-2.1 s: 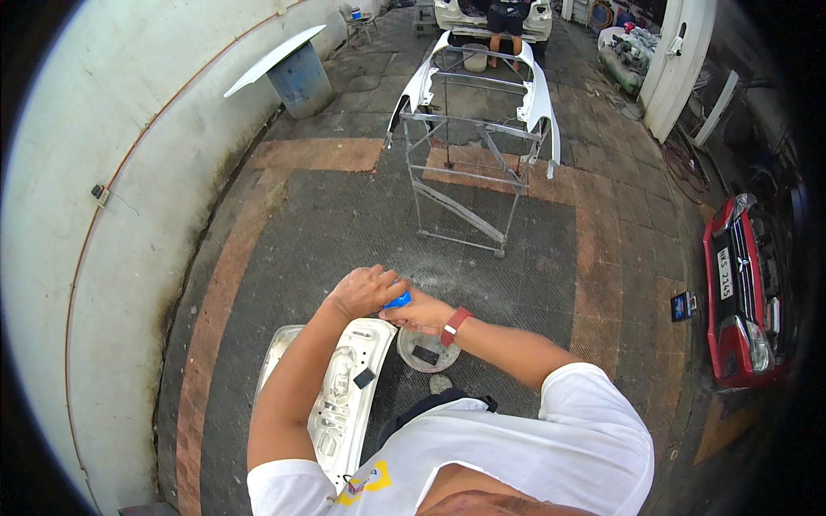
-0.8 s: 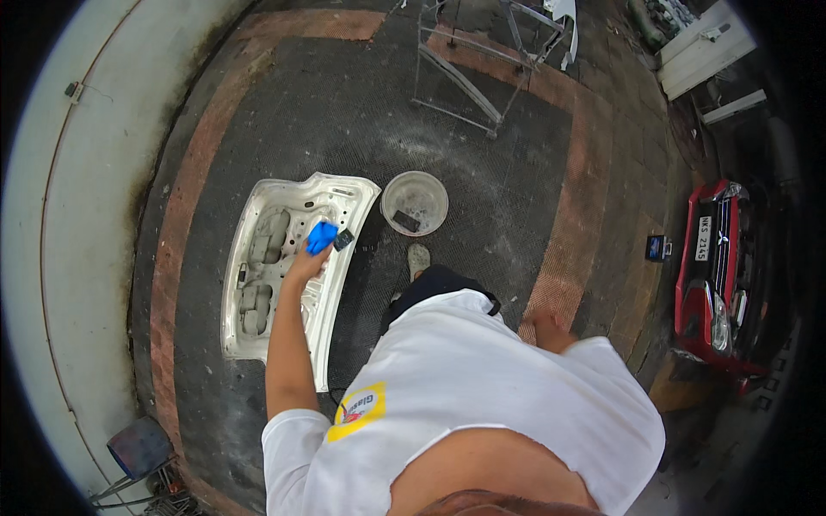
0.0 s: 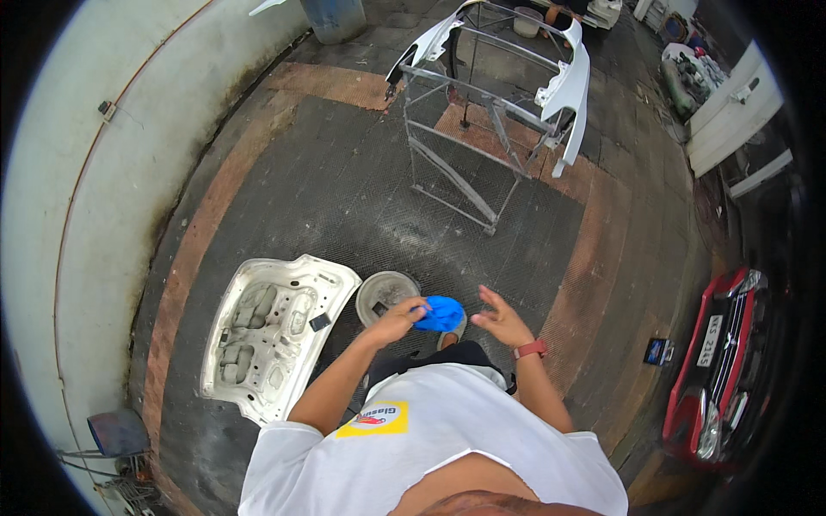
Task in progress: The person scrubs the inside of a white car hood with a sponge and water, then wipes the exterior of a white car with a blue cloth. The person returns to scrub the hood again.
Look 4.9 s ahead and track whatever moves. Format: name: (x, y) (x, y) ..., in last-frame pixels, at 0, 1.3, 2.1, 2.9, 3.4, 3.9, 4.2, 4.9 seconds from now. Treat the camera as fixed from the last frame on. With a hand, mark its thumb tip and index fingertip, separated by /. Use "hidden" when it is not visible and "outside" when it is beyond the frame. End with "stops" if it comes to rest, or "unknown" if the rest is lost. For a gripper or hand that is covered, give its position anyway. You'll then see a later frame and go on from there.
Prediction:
blue cloth: (440, 313) (323, 130) (290, 51) (305, 8) outside outside outside outside
left hand: (421, 309)/(426, 310) (300, 113)/(301, 116) (278, 78)/(269, 67) (301, 8)/(301, 11) outside outside outside outside
right hand: (476, 316)/(483, 293) (338, 143)/(341, 131) (265, 50)/(258, 50) outside/(308, 10) outside outside outside outside

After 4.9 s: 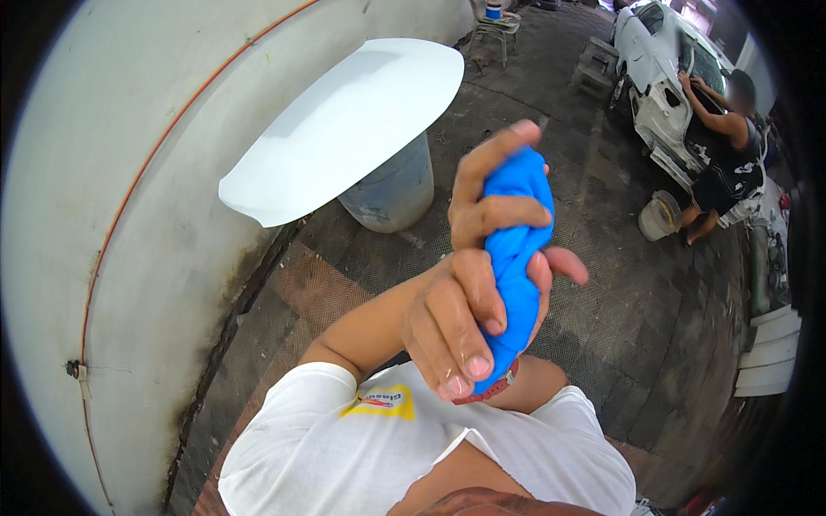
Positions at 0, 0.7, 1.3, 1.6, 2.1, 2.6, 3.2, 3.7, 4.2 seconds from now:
blue cloth: (514, 258) (482, 299) (503, 254) (515, 244) (518, 247) (507, 284) (562, 202) (562, 97) (598, 74)
left hand: (579, 251)/(549, 211) (490, 280)/(512, 278) (494, 247)/(493, 243) (502, 247)/(501, 240) (507, 266)/(502, 262) (501, 301)/(495, 284) (545, 203)/(542, 206) (566, 99)/(565, 96) (585, 65)/(587, 71)
right hand: (536, 269)/(487, 313) (454, 309)/(450, 298) (497, 258)/(503, 247) (515, 250)/(520, 237) (524, 255)/(531, 230) (536, 352)/(548, 352) (607, 201)/(592, 201) (582, 123)/(581, 126) (610, 73)/(604, 73)

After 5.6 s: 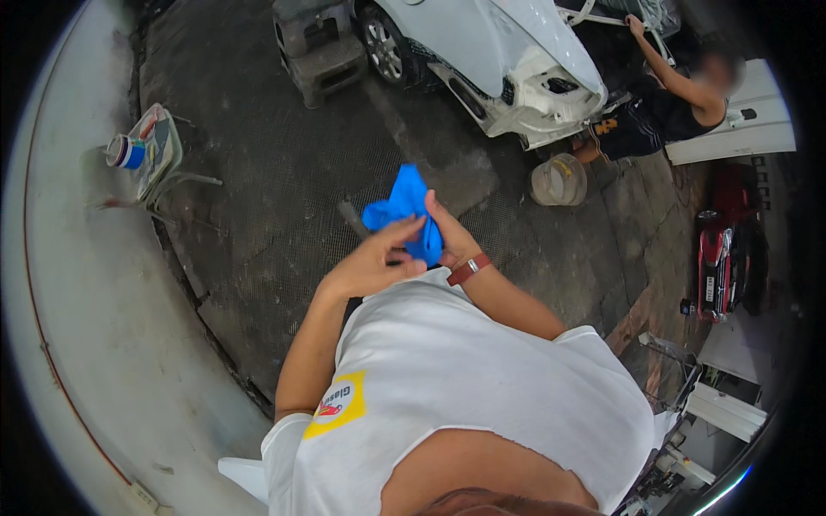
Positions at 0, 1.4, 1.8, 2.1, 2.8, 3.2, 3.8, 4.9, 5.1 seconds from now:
blue cloth: (407, 210) outside outside outside (479, 76) outside outside (509, 119) (479, 70)
left hand: (419, 268)/(422, 221) (253, 107)/(248, 115) (275, 191)/(270, 204) (285, 205)/(286, 220) (369, 274)/(373, 284) (317, 221)/(316, 236) (351, 220)/(354, 235) (371, 270)/(374, 280) (399, 273)/(404, 281)
right hand: (423, 197)/(407, 189) outside outside outside (488, 75)/(486, 75) outside outside (513, 114)/(511, 117) (481, 61)/(478, 63)

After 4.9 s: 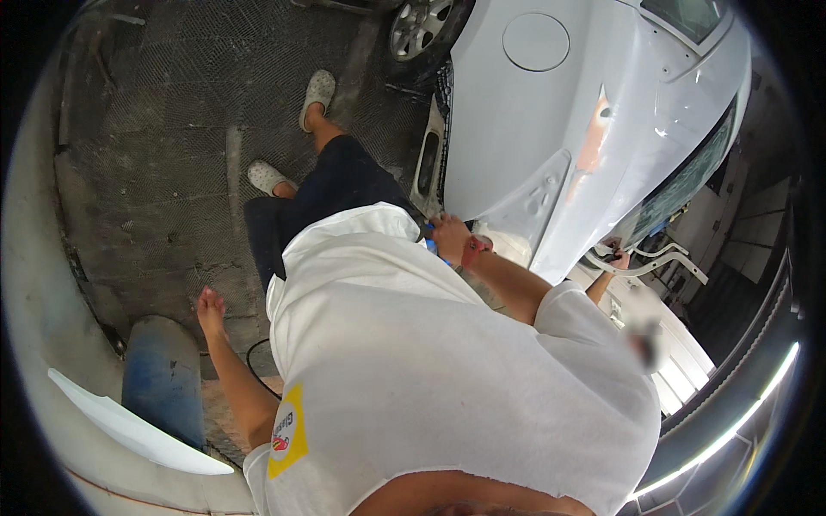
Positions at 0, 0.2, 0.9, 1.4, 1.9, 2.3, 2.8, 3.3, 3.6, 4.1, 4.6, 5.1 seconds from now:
blue cloth: (431, 240) (462, 172) (449, 200) (455, 36) (447, 212) (592, 89) (535, 119) outside (444, 83) outside outside outside
gray plastic step stool: (342, 4) (342, 4) (342, 4) (342, 4) (342, 4) (342, 4) (342, 4) (342, 4) (342, 4) (342, 4) (342, 4) outside
left hand: (208, 288)/(208, 287) (233, 298)/(234, 298) (207, 241)/(200, 240) (212, 307)/(209, 309) (202, 251)/(196, 247) (191, 255)/(190, 253) (205, 244)/(207, 243) (182, 200)/(174, 205) (201, 144)/(189, 151) outside outside outside
right hand: (440, 242)/(435, 238) (474, 169)/(470, 163) (449, 227)/(448, 217) (454, 59)/(454, 53) (446, 243)/(445, 234) (598, 107)/(596, 92) (543, 130)/(538, 126) outside (441, 106)/(437, 105) outside outside outside

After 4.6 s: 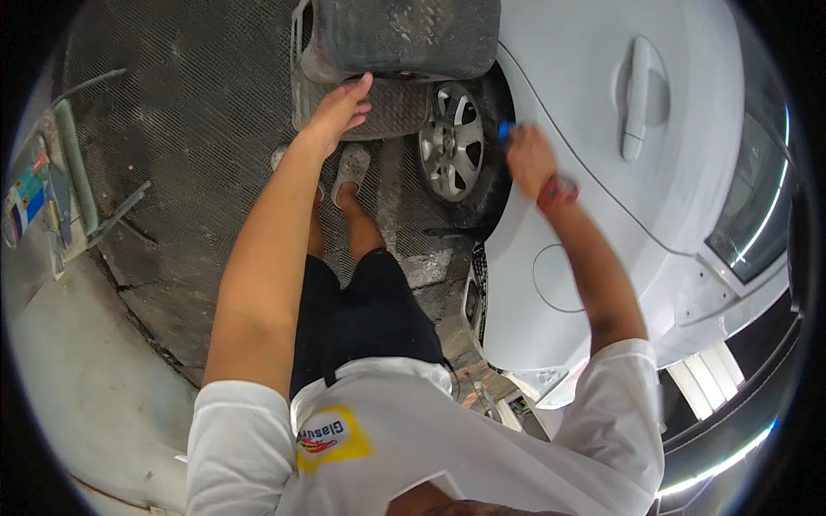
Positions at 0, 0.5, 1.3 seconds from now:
blue cloth: (506, 132) (521, 40) (522, 96)
gray plastic step stool: (387, 58) (383, 74) (202, 116)
left hand: (373, 76)/(360, 88) (415, 43)/(390, 48) (122, 134)/(144, 126)
right hand: (514, 153)/(516, 149) (516, 58)/(519, 55) (524, 124)/(515, 108)

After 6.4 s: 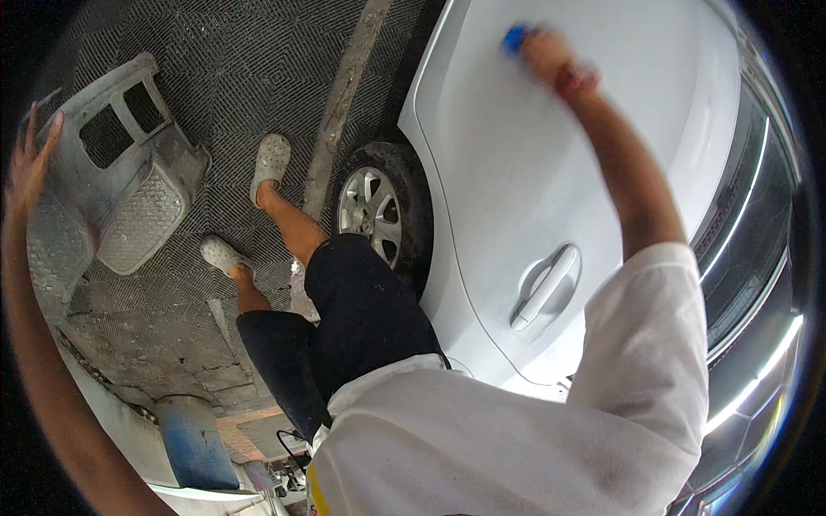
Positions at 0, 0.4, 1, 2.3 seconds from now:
blue cloth: (518, 39) (492, 137) (606, 135) (325, 385)
right hand: (529, 50)/(531, 47) (484, 171)/(486, 161) (583, 146)/(579, 137) (335, 388)/(339, 377)

